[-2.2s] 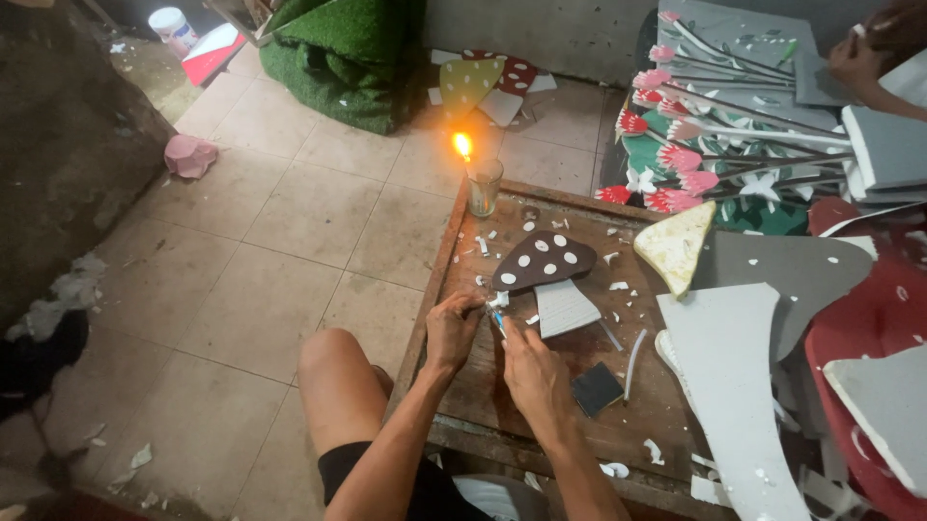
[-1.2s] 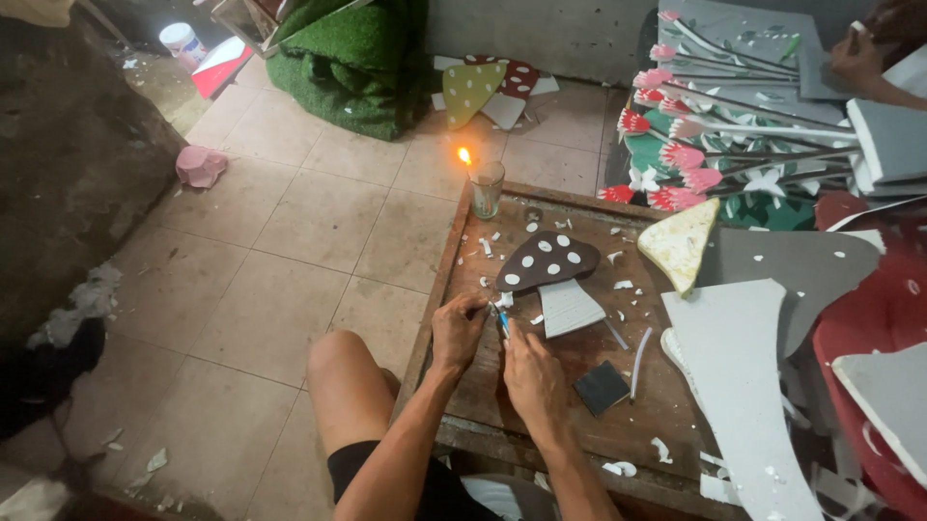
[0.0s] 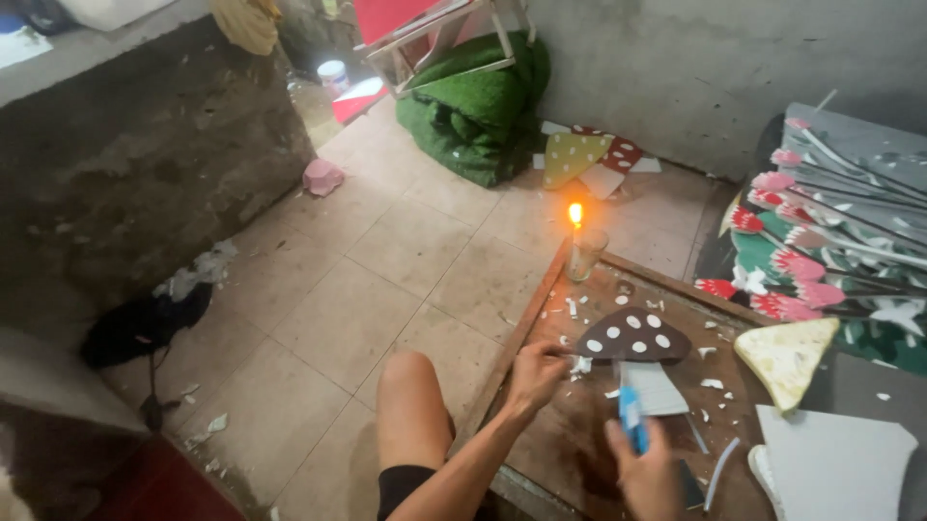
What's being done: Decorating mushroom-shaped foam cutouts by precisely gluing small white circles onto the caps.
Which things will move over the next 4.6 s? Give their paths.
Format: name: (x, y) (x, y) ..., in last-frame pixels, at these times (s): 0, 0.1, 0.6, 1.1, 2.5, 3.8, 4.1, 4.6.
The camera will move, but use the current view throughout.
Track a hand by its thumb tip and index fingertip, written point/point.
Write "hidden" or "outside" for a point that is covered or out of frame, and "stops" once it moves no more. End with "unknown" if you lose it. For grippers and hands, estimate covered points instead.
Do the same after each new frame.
blue utility knife: (632, 415) (651, 394) (652, 370) (633, 390) (604, 373) (607, 369) (609, 370) (629, 389)
small white foam piece: (589, 374) (593, 376) (615, 365) (587, 358) (584, 360) (585, 347) (587, 350) (577, 335)
left hand: (570, 365)/(576, 355) (599, 373)/(594, 364) (609, 372)/(604, 362) (584, 360)/(585, 349) (578, 353)/(585, 349) (577, 349)/(582, 340) (582, 350)/(586, 342) (577, 334)/(574, 326)
right hand: (612, 424)/(621, 424) (621, 402)/(630, 409) (616, 371)/(634, 373) (623, 396)/(633, 382) (613, 401)/(610, 373) (607, 388)/(612, 366) (607, 389)/(613, 367) (616, 400)/(626, 393)

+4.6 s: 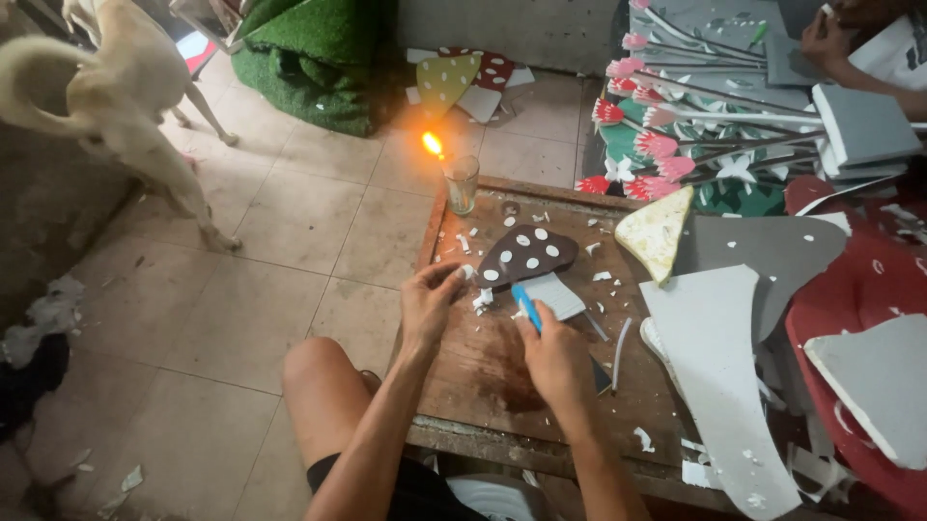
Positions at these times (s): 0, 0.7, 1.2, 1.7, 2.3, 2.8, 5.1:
blue utility knife: (527, 308) (529, 276) (530, 294) (483, 296) (507, 298) (501, 331) (490, 319)
dark sandpaper square: (601, 378) (601, 378) (601, 378) (601, 378) (601, 378) (601, 378) (580, 271)
small white foam piece: (468, 271) (478, 273) (447, 267) (439, 294) (446, 273) (469, 293) hidden
left hand: (467, 270)/(463, 263) (480, 279)/(473, 259) (448, 265)/(444, 260) (443, 293)/(442, 287) (449, 276)/(444, 267) (471, 294)/(465, 289) (575, 290)/(570, 286)
right hand: (516, 324)/(527, 313) (505, 292)/(524, 291) (511, 314)/(521, 319) (483, 317)/(487, 312) (490, 313)/(490, 314) (525, 352)/(527, 323) (581, 287)/(586, 258)

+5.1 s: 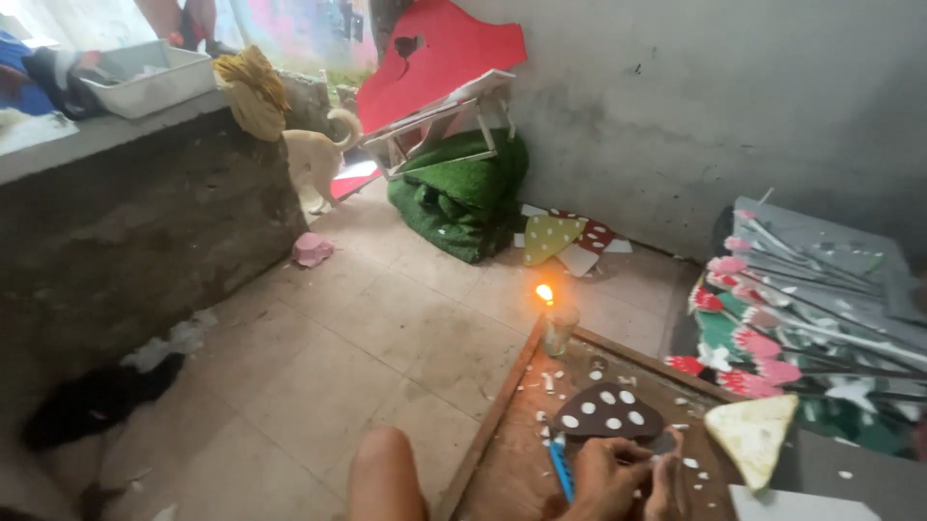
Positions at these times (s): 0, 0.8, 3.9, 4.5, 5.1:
dark sandpaper square: (662, 444) (649, 435) (659, 448) (655, 445) (661, 466)
left hand: (652, 465)/(647, 459) (640, 472)/(650, 468) (654, 479)/(657, 478) (653, 469)/(657, 471) (656, 467)/(649, 460)
right hand: (661, 462)/(669, 434) (633, 432)/(657, 446) (663, 473)/(662, 452) (649, 465)/(662, 458) (668, 485)/(666, 453)

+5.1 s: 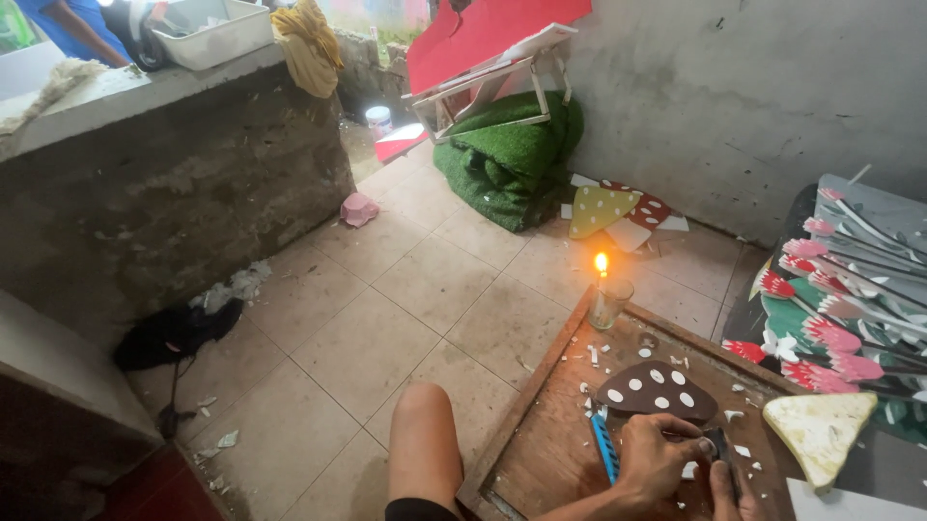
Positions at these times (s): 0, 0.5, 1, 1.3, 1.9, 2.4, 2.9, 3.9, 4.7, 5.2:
dark sandpaper square: (716, 444) (706, 446) (710, 423) (701, 435) (719, 426) (707, 433) (721, 432) (720, 428) (705, 395) (689, 389)
small white foam piece: (705, 444) (697, 446) (693, 427) (691, 416) (704, 430) (691, 418) (707, 422) (709, 410) (691, 405) (681, 395)
left hand: (710, 445)/(702, 438) (693, 441)/(691, 432) (697, 426)/(701, 418) (692, 416)/(690, 399) (707, 434)/(706, 424) (697, 422)/(682, 404) (707, 423)/(704, 420) (711, 413)/(705, 408) (689, 407)/(681, 396) (689, 417)/(689, 403)
right hand: (721, 464)/(721, 433) (703, 454)/(699, 441) (688, 443)/(701, 424) (661, 457)/(678, 451) (699, 441)/(717, 427) (705, 442)/(706, 419) (703, 448)/(707, 430) (709, 447)/(698, 430) (705, 418)/(705, 384) (693, 405)/(684, 374)

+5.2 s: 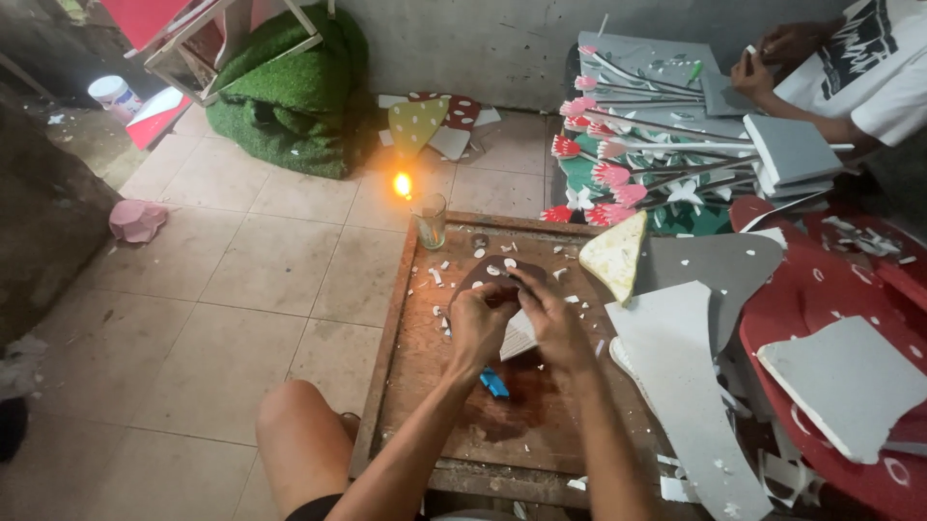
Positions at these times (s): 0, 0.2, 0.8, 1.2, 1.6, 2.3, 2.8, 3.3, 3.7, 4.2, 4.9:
blue utility knife: (490, 379) (490, 379) (490, 379) (457, 350) (507, 328) (482, 381) (474, 378) (470, 365) (467, 367) (461, 365) (461, 362)
dark sandpaper square: (514, 281) (523, 289) (567, 316) (595, 333) stops
small white foam piece: (515, 285) (512, 283) (440, 282) (421, 292) (430, 321) (442, 349) (454, 345) stops
left hand: (526, 302)/(522, 290) (516, 287)/(507, 278) (446, 281)/(440, 273) (422, 291)/(420, 285) (432, 316)/(432, 311) (442, 350)/(439, 344) (457, 346)/(454, 340) stops
right hand: (520, 295)/(505, 269) (537, 297)/(517, 273) (561, 301)/(565, 292) (462, 371)/(471, 355) (522, 335)/(509, 333) (495, 400)/(490, 393) (484, 397)/(479, 371) (479, 399)/(480, 359) (477, 411)/(475, 362) (479, 407)/(473, 359) (480, 403)/(472, 358)

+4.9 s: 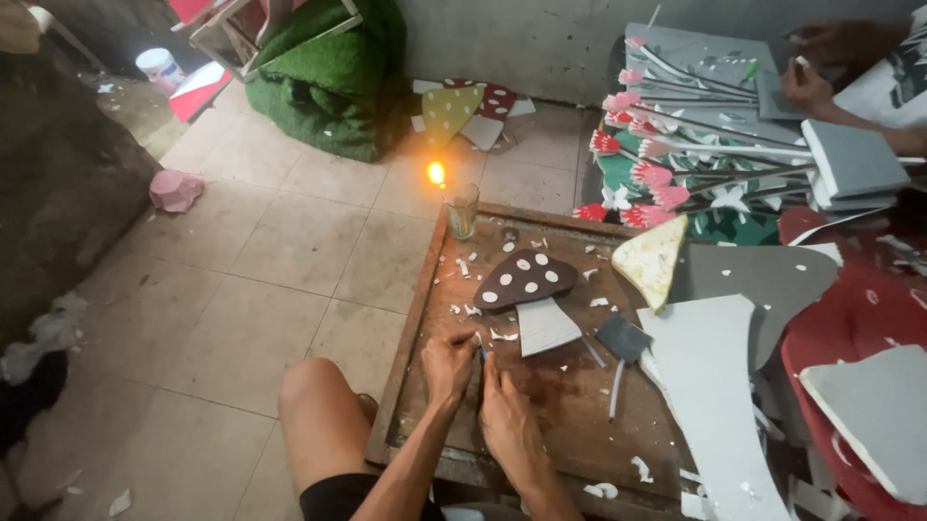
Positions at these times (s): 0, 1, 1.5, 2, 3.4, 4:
blue utility knife: (482, 356) (498, 367) (487, 363) stops

